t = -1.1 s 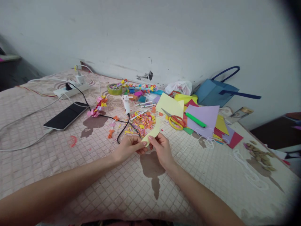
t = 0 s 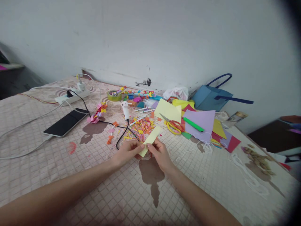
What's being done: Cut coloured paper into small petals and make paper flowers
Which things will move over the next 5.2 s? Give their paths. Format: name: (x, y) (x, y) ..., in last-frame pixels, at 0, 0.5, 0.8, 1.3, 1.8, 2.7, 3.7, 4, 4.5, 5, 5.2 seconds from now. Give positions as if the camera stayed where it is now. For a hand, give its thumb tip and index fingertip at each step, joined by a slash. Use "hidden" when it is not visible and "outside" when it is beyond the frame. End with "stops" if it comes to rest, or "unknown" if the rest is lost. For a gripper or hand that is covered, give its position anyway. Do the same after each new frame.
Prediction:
folded pale yellow paper piece: (150, 140) (151, 140) (151, 141) (149, 140) (149, 142) (148, 141) (148, 143) (148, 142) (142, 137) (139, 132) (136, 129)
red and yellow handled scissors: (172, 125) (172, 125) (172, 125) (172, 125) (172, 125) (172, 125) (172, 125) (172, 125) (170, 124) (175, 121) (164, 137)
left hand: (147, 147)/(143, 154) (147, 149)/(143, 155) (147, 149)/(144, 153) (145, 146)/(142, 145) (147, 149)/(141, 150) (148, 150)/(144, 150) (147, 147)/(143, 154) (147, 147)/(142, 152) (143, 140)/(139, 144) (139, 134)/(137, 136) (136, 131)/(136, 127)
right hand: (147, 144)/(147, 148) (149, 143)/(148, 149) (150, 142)/(151, 148) (149, 143)/(150, 149) (151, 142)/(152, 149) (147, 145)/(148, 148) (148, 144)/(148, 150) (148, 143)/(148, 149) (170, 126)/(177, 125) (174, 126)/(173, 126) (164, 142)/(161, 142)

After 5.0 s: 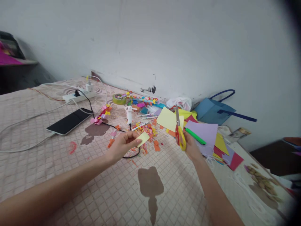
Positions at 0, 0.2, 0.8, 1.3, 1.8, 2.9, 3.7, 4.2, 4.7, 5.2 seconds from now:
folded pale yellow paper piece: (142, 138) (141, 135) (138, 132) (140, 135) (140, 138) (140, 139) (140, 138) (140, 138) (139, 139) (136, 140)
red and yellow handled scissors: (179, 131) (169, 147) (156, 159) (155, 159) (154, 159) (154, 160) (154, 159) (154, 159) (153, 160) (156, 158)
left hand: (143, 141)/(140, 142) (141, 137)/(140, 133) (140, 136)/(141, 129) (141, 140)/(143, 130) (142, 143)/(144, 133) (142, 143)/(144, 133) (141, 143)/(144, 133) (141, 144)/(144, 133) (141, 145)/(145, 134) (140, 143)/(143, 131)
right hand: (178, 136)/(176, 135) (167, 152)/(164, 151) (155, 167)/(156, 170) (155, 168)/(156, 174) (154, 169)/(155, 173) (154, 169)/(155, 173) (152, 170)/(158, 173) (152, 171)/(159, 174) (150, 169)/(159, 172) (154, 164)/(159, 169)

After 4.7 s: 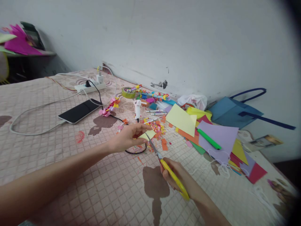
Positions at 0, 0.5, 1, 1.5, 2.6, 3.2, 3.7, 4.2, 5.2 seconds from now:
folded pale yellow paper piece: (147, 135) (143, 136) (151, 154) (155, 161) (153, 150) (144, 127) (148, 133) stops
red and yellow handled scissors: (162, 161) (164, 159) (177, 152) (176, 152) (174, 152) (159, 165) (160, 164) (161, 163) (161, 166)
left hand: (149, 142)/(154, 131) (147, 140)/(151, 127) (154, 155)/(156, 155) (155, 161)/(159, 163) (155, 150)/(149, 152) (143, 129)/(144, 129) (148, 134)/(145, 137) (149, 136)/(145, 139) (149, 137)/(143, 139)
right hand: (157, 169)/(166, 174) (161, 165)/(166, 170) (167, 151)/(165, 158) (161, 158)/(164, 158) (164, 157)/(163, 157) (169, 164)/(150, 179) (171, 161)/(151, 180) (171, 161)/(155, 182) (171, 165)/(156, 184)

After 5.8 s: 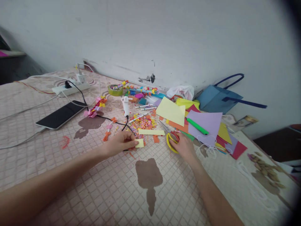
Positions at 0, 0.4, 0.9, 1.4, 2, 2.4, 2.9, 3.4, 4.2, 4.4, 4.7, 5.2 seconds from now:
folded pale yellow paper piece: (139, 143) (144, 151) (142, 152) (143, 156) (143, 156) (143, 154) (145, 152) (144, 150) stops
left hand: (141, 143)/(135, 146) (145, 151)/(140, 154) (145, 150)/(142, 148) (145, 154)/(143, 150) (144, 156)/(142, 154) (144, 153)/(142, 153) (145, 156)/(145, 152) (145, 152)/(141, 154) (145, 153)/(141, 146) (145, 153)/(141, 146) (145, 152)/(141, 146) (146, 153)/(143, 150)
right hand: (171, 139)/(174, 135) (154, 149)/(151, 147) (146, 156)/(141, 155) (145, 153)/(146, 158) (145, 153)/(148, 158) (152, 152)/(150, 147) (149, 153)/(149, 154) (147, 153)/(148, 155) (146, 152)/(148, 156) (145, 152)/(148, 153) (150, 148)/(147, 151) (147, 151)/(146, 155)

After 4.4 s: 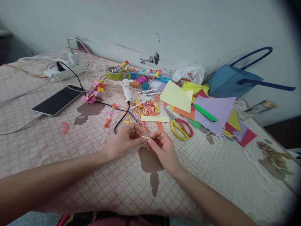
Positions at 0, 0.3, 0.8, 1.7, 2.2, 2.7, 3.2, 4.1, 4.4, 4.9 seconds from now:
folded pale yellow paper piece: (146, 137) (146, 137) (145, 137) (146, 138) (145, 138) (144, 140) (143, 142) (143, 142) (145, 144) (150, 141)
left hand: (147, 140)/(143, 132) (148, 138)/(143, 132) (149, 140)/(146, 137) (147, 140)/(143, 142) (148, 141)/(142, 144) (149, 146)/(143, 148) (149, 148)/(144, 150) (150, 146)/(143, 150) (146, 142)/(141, 148) (141, 145)/(143, 142)
right hand: (148, 139)/(151, 139) (153, 135)/(150, 137) (149, 138)/(149, 142) (150, 138)/(148, 143) (149, 138)/(149, 144) (149, 141)/(150, 145) (148, 142)/(150, 147) (148, 142)/(149, 149) (152, 139)/(153, 146) (153, 141)/(153, 139)

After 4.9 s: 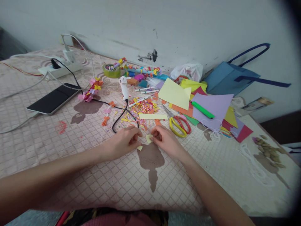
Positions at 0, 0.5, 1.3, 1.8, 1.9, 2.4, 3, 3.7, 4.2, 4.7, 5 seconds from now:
folded pale yellow paper piece: (149, 139) (146, 139) (144, 137) (144, 136) (144, 136) (144, 137) (144, 136) (145, 140) (144, 137) (142, 135) (145, 134)
left hand: (139, 142)/(142, 139) (143, 141)/(147, 140) (147, 139)/(143, 137) (147, 141)/(144, 139) (147, 140)/(143, 142) (147, 139)/(143, 143) (148, 140)/(144, 143) (148, 138)/(143, 143) (146, 135)/(140, 141) (145, 138)/(139, 144) (146, 135)/(140, 141)
right hand: (151, 138)/(152, 136) (148, 136)/(150, 133) (148, 136)/(148, 141) (147, 136)/(148, 141) (147, 136)/(148, 141) (149, 134)/(148, 141) (147, 138)/(149, 142) (147, 137)/(149, 143) (145, 138)/(145, 143) (145, 135)/(146, 141) (148, 132)/(149, 138)

